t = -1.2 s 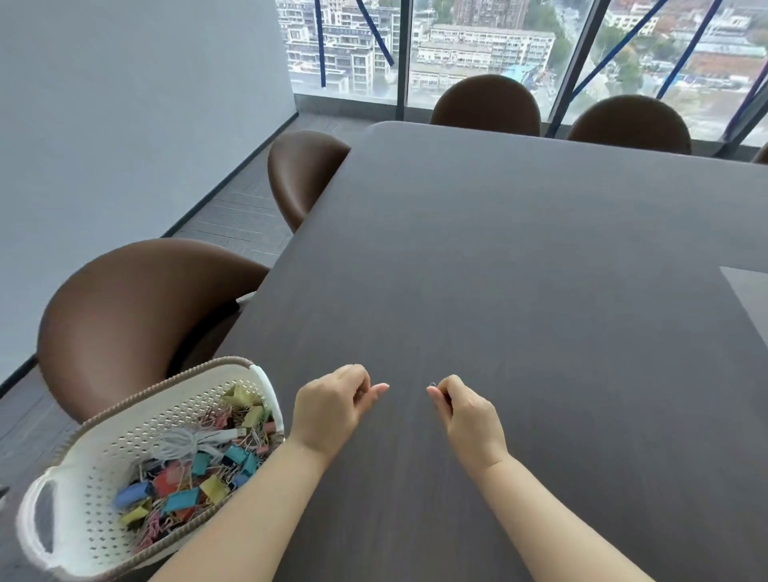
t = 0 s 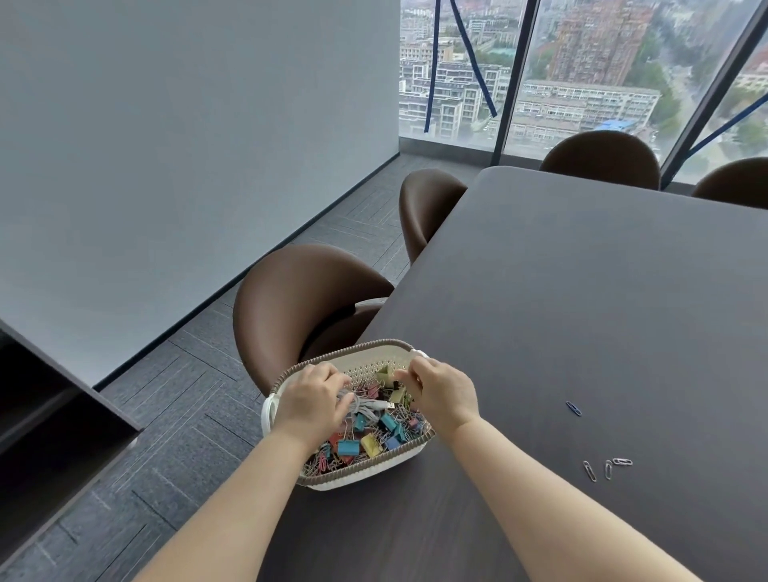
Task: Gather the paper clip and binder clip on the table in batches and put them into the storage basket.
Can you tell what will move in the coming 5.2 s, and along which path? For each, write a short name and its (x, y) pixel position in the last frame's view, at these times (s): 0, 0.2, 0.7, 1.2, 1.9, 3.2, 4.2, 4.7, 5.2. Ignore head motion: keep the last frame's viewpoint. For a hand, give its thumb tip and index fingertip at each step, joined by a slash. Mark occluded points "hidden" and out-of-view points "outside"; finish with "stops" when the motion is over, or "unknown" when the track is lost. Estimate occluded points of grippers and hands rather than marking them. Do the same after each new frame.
blue paper clip: (574, 409) (574, 409) (574, 409) (574, 409) (574, 409) (572, 412) (494, 432) hidden hidden
small bunch of silver paper clips: (607, 468) (607, 468) (607, 468) (607, 468) (607, 468) (599, 456) (554, 428) hidden hidden
single silver paper clip: hidden hidden hidden (422, 401) (533, 415) hidden hidden hidden hidden
left hand: (349, 398)/(345, 386) (351, 405)/(345, 392) (506, 447)/(515, 419) (475, 420)/(438, 392) (531, 440)/(516, 426) (577, 413)/(568, 405) (498, 435)/(486, 436) (337, 411)/(335, 412) (305, 430)/(291, 390)
right hand: (396, 368)/(412, 377) (404, 365)/(413, 374) (547, 430)/(554, 392) (574, 455)/(590, 420) (593, 477)/(608, 462) (605, 466)/(601, 469) (552, 433)/(561, 446) (380, 401)/(376, 389) (410, 377)/(414, 369)

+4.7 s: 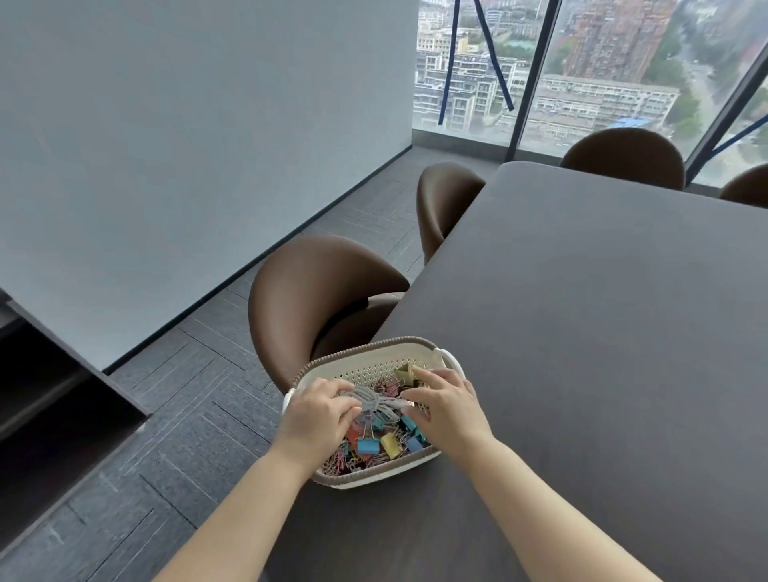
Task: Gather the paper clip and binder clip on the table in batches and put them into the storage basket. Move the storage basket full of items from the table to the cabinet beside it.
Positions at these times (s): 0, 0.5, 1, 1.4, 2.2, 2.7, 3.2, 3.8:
white storage basket with brown rim: (374, 414) (374, 414) (370, 416) (263, 420) outside outside outside outside
left hand: (358, 409)/(357, 409) (325, 427)/(311, 385) (292, 440)/(274, 416) (158, 462)/(139, 440) outside outside outside outside
right hand: (403, 401)/(398, 388) (434, 377)/(438, 369) (445, 379)/(442, 367) (333, 369)/(329, 350) outside outside outside outside

